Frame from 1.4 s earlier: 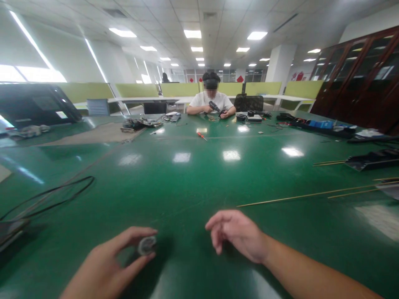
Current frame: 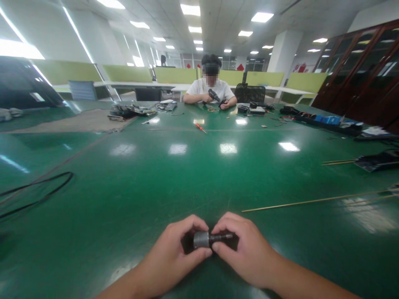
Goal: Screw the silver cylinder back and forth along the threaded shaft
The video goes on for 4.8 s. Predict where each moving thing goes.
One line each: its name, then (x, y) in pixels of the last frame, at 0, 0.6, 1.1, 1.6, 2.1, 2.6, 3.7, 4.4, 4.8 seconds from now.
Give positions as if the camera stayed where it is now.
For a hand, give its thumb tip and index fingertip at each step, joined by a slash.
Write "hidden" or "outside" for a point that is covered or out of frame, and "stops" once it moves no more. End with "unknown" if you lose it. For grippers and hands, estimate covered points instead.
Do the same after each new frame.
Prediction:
silver metal cylinder: (201, 240) (202, 239) (202, 238) (202, 237) (201, 237) (202, 236) (200, 233) stops
left hand: (208, 249)/(208, 239) (209, 248)/(209, 239) (209, 248)/(209, 239) (209, 247)/(209, 238) (210, 246)/(209, 238) (210, 246)/(208, 236) (210, 243)/(208, 233) (208, 241)/(207, 233) (207, 240)/(207, 233)

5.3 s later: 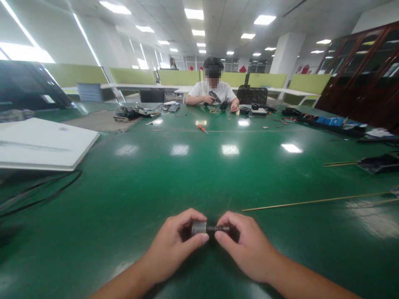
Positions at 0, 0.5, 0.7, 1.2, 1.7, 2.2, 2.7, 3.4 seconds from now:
left hand: (207, 234)/(207, 228) (207, 235)/(207, 227) (207, 235)/(206, 227) (207, 234)/(206, 226) (206, 232)/(204, 224) (204, 231)/(203, 223) (205, 231)/(204, 223) (203, 227)/(203, 221)

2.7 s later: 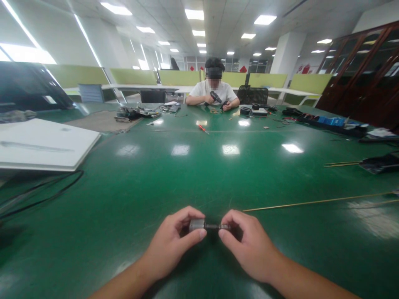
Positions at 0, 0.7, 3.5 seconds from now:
dark threaded shaft: (216, 227) (216, 226) (218, 253)
left hand: (206, 231)/(204, 224) (203, 227)/(203, 222) (166, 285)/(177, 264)
right hand: (222, 232)/(224, 236) (222, 231)/(225, 238) (210, 269)/(208, 262)

